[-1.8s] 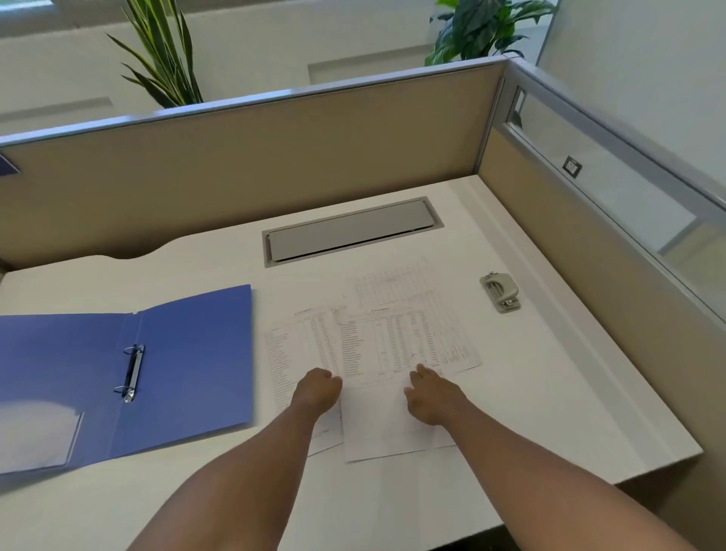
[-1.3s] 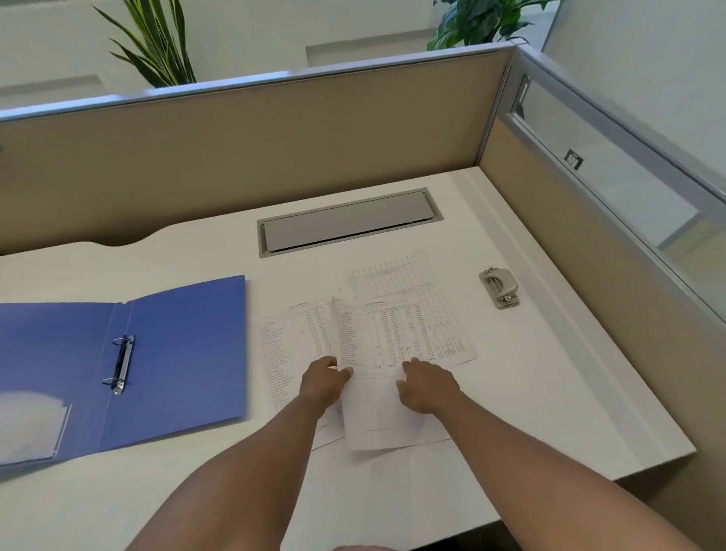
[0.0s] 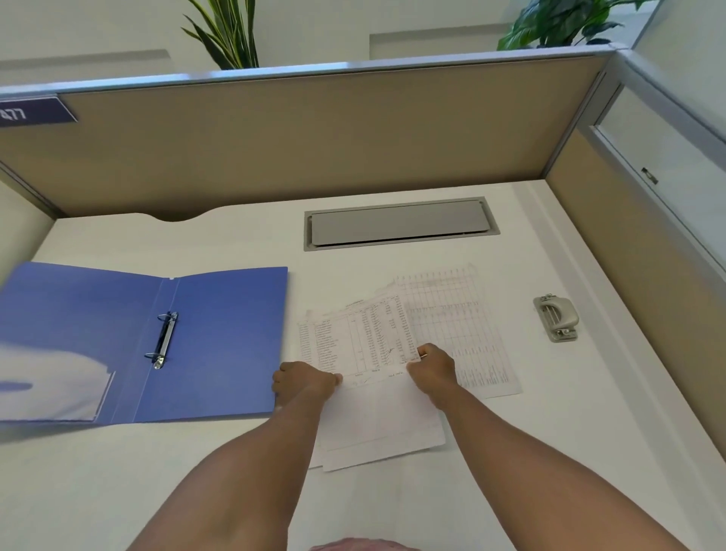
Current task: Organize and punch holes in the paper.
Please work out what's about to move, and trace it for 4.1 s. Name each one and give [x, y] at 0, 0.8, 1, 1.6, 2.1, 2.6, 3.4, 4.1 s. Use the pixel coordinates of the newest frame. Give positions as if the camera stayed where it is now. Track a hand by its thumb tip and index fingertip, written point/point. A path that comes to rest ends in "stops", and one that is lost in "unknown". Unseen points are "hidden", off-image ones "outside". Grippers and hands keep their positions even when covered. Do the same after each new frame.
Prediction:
stack of printed paper sheets: [372, 377] [367, 379] [366, 372] [419, 345] [462, 336] [458, 337] [453, 348] [433, 285]
left hand: [340, 378]/[286, 375] [337, 371]/[303, 368] [331, 355]/[320, 358] [371, 328]/[360, 342] [415, 332]/[416, 334] [418, 338]/[394, 325] [420, 337]/[399, 328] [385, 291]/[389, 279]
right hand: [416, 365]/[410, 359] [414, 377]/[413, 371] [405, 369]/[407, 362] [451, 340]/[453, 330] [504, 341]/[500, 333] [495, 344]/[505, 327] [476, 358]/[487, 353] [474, 302]/[475, 286]

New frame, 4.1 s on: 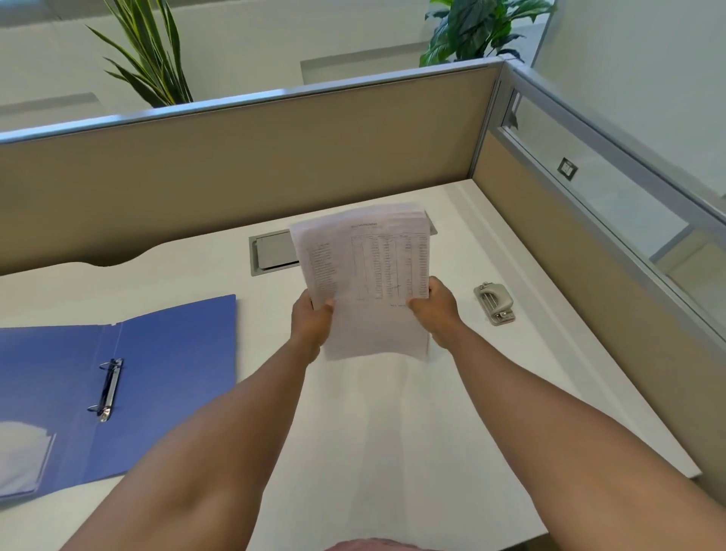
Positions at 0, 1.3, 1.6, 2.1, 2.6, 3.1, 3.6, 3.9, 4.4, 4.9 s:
stack of printed paper sheets: [369, 290] [366, 305] [365, 308] [358, 326] [366, 327] [364, 329] [372, 314] [374, 321] [366, 339] [383, 322]
left hand: [327, 302]/[331, 290] [323, 304]/[324, 291] [321, 308]/[325, 297] [317, 314]/[320, 305] [316, 335]/[320, 334] [297, 351]/[293, 340] [323, 334]/[317, 326] [320, 324]/[313, 317] [317, 318]/[308, 314] [320, 308]/[313, 308]
right hand: [412, 300]/[411, 285] [422, 307]/[416, 295] [417, 309]/[411, 299] [410, 313]/[407, 305] [419, 322]/[417, 312] [416, 346]/[413, 330] [411, 344]/[415, 332] [440, 326]/[448, 318] [436, 327]/[436, 325] [453, 327]/[449, 319]

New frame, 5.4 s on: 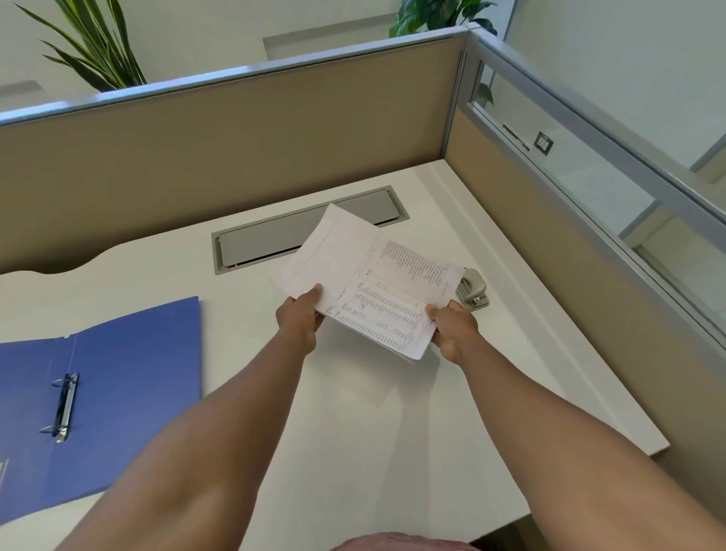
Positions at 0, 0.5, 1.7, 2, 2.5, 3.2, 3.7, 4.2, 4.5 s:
stack of printed paper sheets: [370, 281] [374, 284] [421, 311] [424, 306] stops
left hand: [324, 290]/[316, 290] [358, 292]/[351, 289] [400, 311]/[398, 310] [406, 306]/[402, 306] [408, 307]/[405, 305] stops
right hand: [427, 311]/[426, 299] [420, 323]/[421, 310] [482, 275]/[487, 270] [482, 276]/[484, 270] [483, 269]/[479, 276] [478, 257]/[478, 266] [480, 258]/[484, 263] [487, 259]/[490, 262] [488, 263]/[490, 264]

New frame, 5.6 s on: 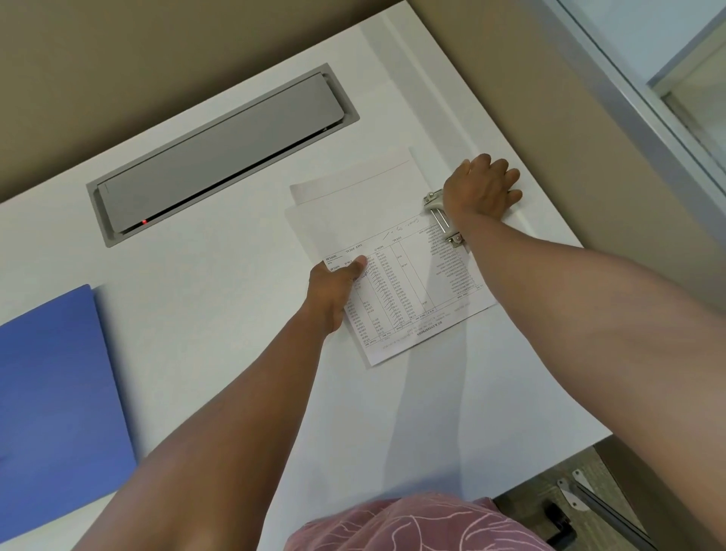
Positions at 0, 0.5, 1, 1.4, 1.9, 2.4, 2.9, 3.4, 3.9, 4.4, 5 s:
stack of printed paper sheets: [390, 251] [373, 257] [327, 268] [274, 273] [223, 317] [226, 322] [227, 266] [235, 256] [271, 291] [305, 299] [352, 283]
left hand: [366, 259]/[363, 256] [348, 265]/[345, 262] [298, 275]/[297, 270] [241, 283]/[242, 276] [187, 301]/[183, 267] [175, 303]/[173, 294] [91, 277]/outside [162, 320]/[167, 311] [198, 328]/[195, 325] [233, 328]/[232, 321] [288, 308]/[284, 306]
right hand: [470, 165]/[479, 169] [473, 161]/[484, 168] [415, 161]/[431, 156] [267, 202]/[261, 177] [121, 273]/[89, 253] [172, 259]/[167, 270] [248, 213]/[244, 225] [282, 240]/[276, 236] [322, 281]/[314, 275] [360, 286]/[347, 282] [415, 269]/[404, 268]

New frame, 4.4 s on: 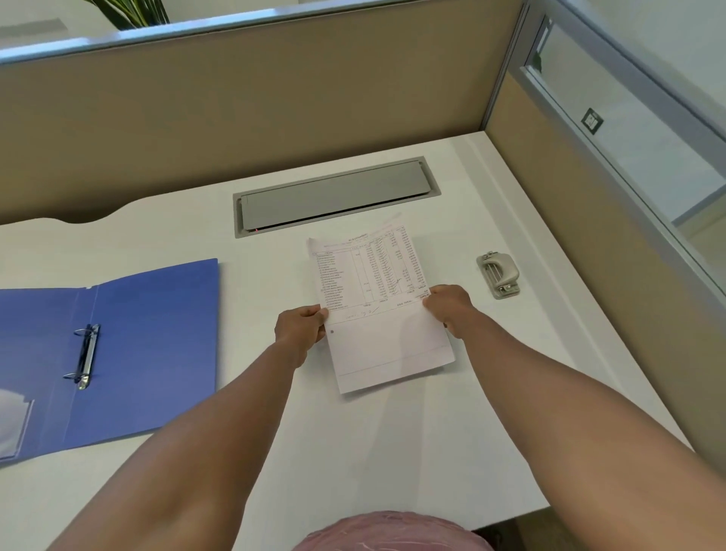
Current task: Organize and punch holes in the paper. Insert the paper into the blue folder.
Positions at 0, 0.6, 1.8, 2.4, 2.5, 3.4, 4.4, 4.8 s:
stack of printed paper sheets: [378, 309] [417, 306] stops
blue ring binder: [81, 360] [81, 360] [81, 360] [81, 360] [81, 360] [96, 358] [151, 329] [209, 319]
left hand: [325, 311]/[321, 309] [369, 308]/[367, 306] [346, 310]/[346, 311] [244, 322]/[248, 323] [221, 326]/[226, 328] [19, 437]/[5, 480] [63, 421]/[72, 418] [128, 403]/[135, 402]
right hand: [430, 303]/[418, 300] [473, 302]/[462, 302] [457, 302]/[463, 298] [331, 313]/[329, 316] [300, 323]/[300, 325] [212, 370]/[221, 364] [256, 332]/[254, 326] [323, 333]/[322, 328]

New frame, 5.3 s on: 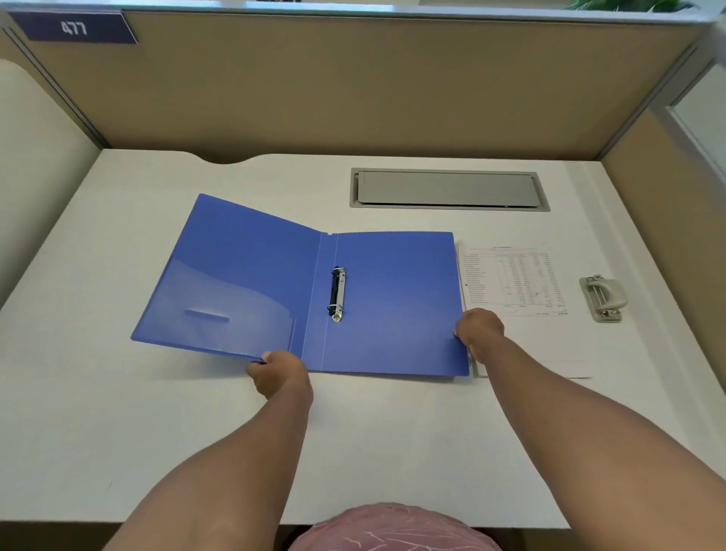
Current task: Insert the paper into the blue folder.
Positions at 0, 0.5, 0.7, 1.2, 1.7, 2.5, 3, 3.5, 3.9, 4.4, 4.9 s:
left hand: [265, 359]/[265, 363] [263, 350]/[241, 362] [289, 314]/[282, 311] [339, 306]/[335, 300] [339, 322]/[333, 312] [342, 324]/[330, 319] [343, 325]/[332, 313] [362, 317]/[346, 296] [415, 292]/[409, 289] [489, 320]/[476, 303] [488, 316]/[490, 313]
right hand: [465, 328]/[462, 331] [467, 323]/[467, 324] [458, 322]/[466, 319] [406, 303]/[398, 296] [341, 322]/[332, 313] [348, 325]/[344, 317] [351, 322]/[345, 311] [379, 318]/[378, 303] [446, 308]/[449, 294] [530, 315]/[534, 304] [552, 331]/[560, 318]

